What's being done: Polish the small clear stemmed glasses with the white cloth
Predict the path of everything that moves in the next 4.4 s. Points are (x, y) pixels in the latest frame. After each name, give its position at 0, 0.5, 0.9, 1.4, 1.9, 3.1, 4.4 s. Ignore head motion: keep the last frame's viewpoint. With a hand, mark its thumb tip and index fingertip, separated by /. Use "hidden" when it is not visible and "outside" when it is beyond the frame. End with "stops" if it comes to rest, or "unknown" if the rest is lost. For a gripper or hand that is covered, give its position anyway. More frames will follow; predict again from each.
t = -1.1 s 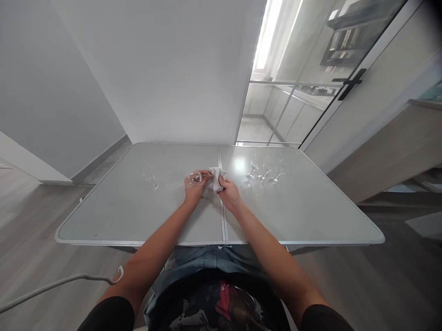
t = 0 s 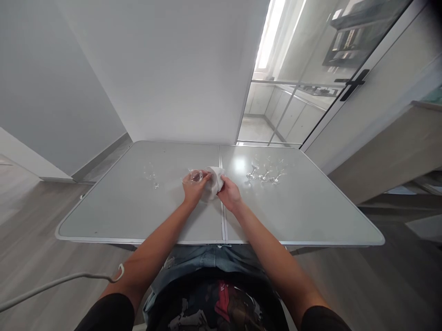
white cloth: (214, 183) (219, 175) (217, 179) (219, 188) (214, 199) (260, 201) (259, 202)
small clear stemmed glass: (198, 177) (201, 179) (201, 178) (195, 175) (205, 179) (255, 181) (252, 180)
left hand: (211, 175)/(209, 175) (214, 176)/(212, 176) (211, 175)/(209, 175) (205, 171)/(204, 173) (214, 178)/(212, 178) (216, 179)/(216, 185) (130, 182)/(136, 180)
right hand: (222, 175)/(214, 172) (222, 175)/(214, 172) (220, 176)/(214, 175) (227, 177)/(227, 178) (214, 185)/(212, 178) (262, 183)/(260, 183) (261, 185)/(263, 186)

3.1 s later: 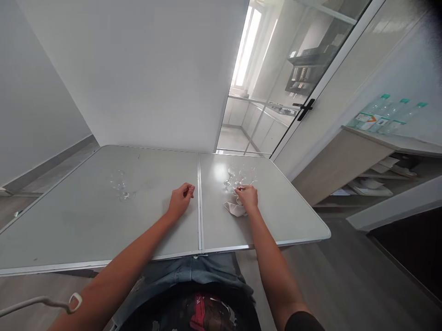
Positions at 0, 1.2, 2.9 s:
small clear stemmed glass: (120, 187) (120, 187) (185, 199)
left hand: (194, 188)/(194, 193) (92, 194)/(100, 191) (193, 206)/(188, 193)

